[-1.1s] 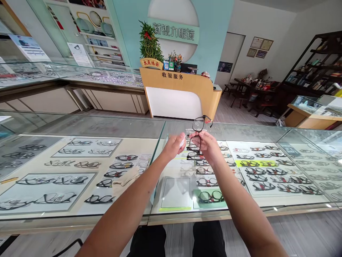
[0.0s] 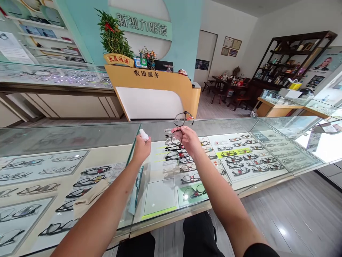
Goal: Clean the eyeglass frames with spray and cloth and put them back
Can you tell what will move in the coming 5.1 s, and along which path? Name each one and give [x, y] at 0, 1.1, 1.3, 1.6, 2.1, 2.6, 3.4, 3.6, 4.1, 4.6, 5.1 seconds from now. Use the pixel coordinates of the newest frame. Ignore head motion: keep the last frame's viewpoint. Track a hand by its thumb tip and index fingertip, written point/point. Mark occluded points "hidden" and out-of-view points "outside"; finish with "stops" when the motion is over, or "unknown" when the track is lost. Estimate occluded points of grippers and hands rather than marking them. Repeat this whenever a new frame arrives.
black thick-rimmed eyeglasses: [179, 128] [181, 127] [182, 127] [183, 128] [189, 128] [183, 131] [180, 132] [180, 133] [173, 140] [167, 147] [166, 149]
beige cleaning cloth: [89, 201] [98, 189] [98, 188] [124, 150] [156, 128] [154, 135] [155, 134] [155, 134] [160, 134] [159, 136] [159, 138]
left hand: [150, 140]/[146, 136] [106, 191]/[92, 200] [105, 177]/[102, 175] [135, 147]/[133, 145] [147, 123]/[157, 121] [153, 134]/[156, 127] [157, 139]/[155, 133] [157, 137]/[149, 137] [157, 136]/[157, 129] [163, 137]/[161, 132] [159, 136]/[164, 137]
right hand: [180, 127]/[180, 130] [180, 123]/[181, 130] [181, 124]/[182, 130] [182, 125]/[185, 130] [187, 127]/[189, 131] [182, 131]/[185, 135] [180, 133]/[184, 137] [179, 134]/[183, 138] [172, 141]/[176, 144] [166, 147]/[170, 151] [166, 147]/[168, 151]

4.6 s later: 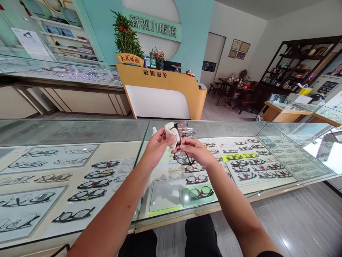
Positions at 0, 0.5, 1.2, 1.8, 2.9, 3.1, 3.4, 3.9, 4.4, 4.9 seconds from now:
black thick-rimmed eyeglasses: [179, 146] [179, 148] [179, 147] [179, 147] [178, 146] [178, 145] [177, 147] [175, 150] [191, 134] [185, 137]
beige cleaning cloth: [172, 134] [172, 136] [171, 138] [171, 137] [170, 137] [173, 136] [169, 138] [171, 139] [180, 146] [180, 146]
left hand: [176, 135]/[173, 131] [173, 134]/[176, 136] [178, 138]/[176, 135] [171, 132]/[172, 140] [171, 132]/[171, 140] [179, 140]/[174, 140] [170, 131]/[171, 139] [169, 130]/[170, 140] [180, 140]/[176, 150] [186, 141]/[184, 147]
right hand: [179, 145]/[182, 150] [180, 146]/[180, 150] [177, 146]/[178, 151] [177, 146]/[178, 151] [178, 144]/[179, 150] [178, 143]/[179, 149] [177, 145]/[178, 151] [174, 148]/[175, 153] [193, 132]/[193, 138] [185, 136]/[184, 141]

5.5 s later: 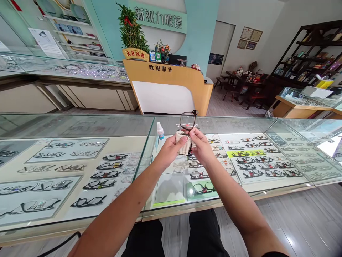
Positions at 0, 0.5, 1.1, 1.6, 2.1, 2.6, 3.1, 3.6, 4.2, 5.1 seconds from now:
black thick-rimmed eyeglasses: [189, 132] [188, 132] [189, 131] [189, 131] [206, 120] [205, 121] [199, 125] [200, 113] [191, 82] [186, 83]
beige cleaning cloth: [183, 142] [183, 142] [182, 141] [182, 141] [184, 148] [195, 176] stops
left hand: [188, 136]/[188, 141] [188, 137]/[187, 141] [186, 134]/[186, 142] [186, 134]/[186, 141] [191, 145]/[185, 145] [203, 177]/[200, 176] [171, 123]/[167, 126] [190, 119]/[187, 94] [183, 94]/[157, 63] [179, 91]/[155, 64]
right hand: [190, 131]/[188, 136] [190, 131]/[187, 136] [190, 131]/[189, 135] [189, 132]/[188, 136] [211, 120]/[207, 124] [210, 121]/[206, 125] [204, 122]/[201, 127] [202, 109]/[203, 115] [199, 99]/[219, 69] [197, 96]/[207, 80]

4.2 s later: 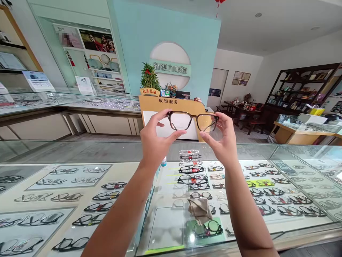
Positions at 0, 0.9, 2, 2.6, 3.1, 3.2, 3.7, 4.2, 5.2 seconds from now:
left hand: [187, 129]/[170, 110] [184, 127]/[168, 110] [186, 128]/[171, 111] [187, 129]/[170, 109] [187, 130]/[174, 115] [187, 130]/[176, 117] [185, 130]/[170, 112] [185, 130]/[167, 112] [185, 128]/[169, 113]
right hand: [200, 133]/[213, 112] [198, 129]/[206, 117] [199, 129]/[211, 114] [198, 130]/[208, 116] [200, 129]/[213, 113] [200, 129]/[213, 112] [199, 130]/[210, 115] [198, 131]/[203, 119] [198, 130]/[207, 116]

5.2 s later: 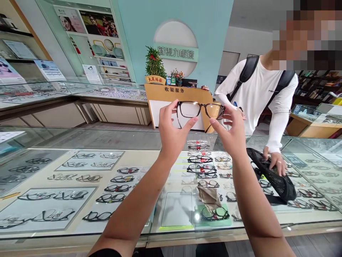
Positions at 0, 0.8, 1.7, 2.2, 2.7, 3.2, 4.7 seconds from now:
black thick-rimmed eyeglasses: [201, 110] [205, 112] outside outside outside outside [168, 185]
left hand: [196, 117]/[179, 101] [196, 121]/[176, 99] outside/[163, 222] outside/[180, 243] outside/[186, 251] outside/[186, 226] [163, 196]/[160, 190]
right hand: [210, 120]/[221, 104] [218, 125]/[235, 100] outside/[238, 241] outside outside outside [210, 198]/[206, 189]

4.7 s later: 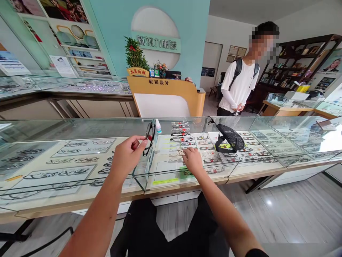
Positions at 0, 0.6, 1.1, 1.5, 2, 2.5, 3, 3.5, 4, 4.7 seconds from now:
black thick-rimmed eyeglasses: [150, 137] [187, 145] [181, 146] stops
beige cleaning cloth: [184, 152] [172, 164] [170, 164] [171, 164] [174, 163] stops
dark thin-rimmed eyeglasses: [181, 138] [181, 138] [181, 138] [183, 138] [175, 124] [171, 125] [171, 126] [173, 126] [167, 124] [162, 119]
left hand: [147, 140]/[146, 142] [181, 144]/[181, 146] [180, 138]/[180, 136] [183, 140]/[182, 138] [176, 122]/[175, 126] [171, 124]/[170, 127] [172, 126]/[169, 129] [172, 126]/[171, 128] [167, 122]/[166, 125] [163, 120]/[162, 122]
right hand: [185, 155]/[183, 151] [173, 166]/[170, 162] [172, 166]/[170, 162] [172, 167]/[171, 161] [183, 134]/[183, 137] [172, 125]/[175, 129] [187, 118]/[186, 118] [173, 127]/[174, 130] [176, 126]/[179, 129] [173, 128]/[176, 134]

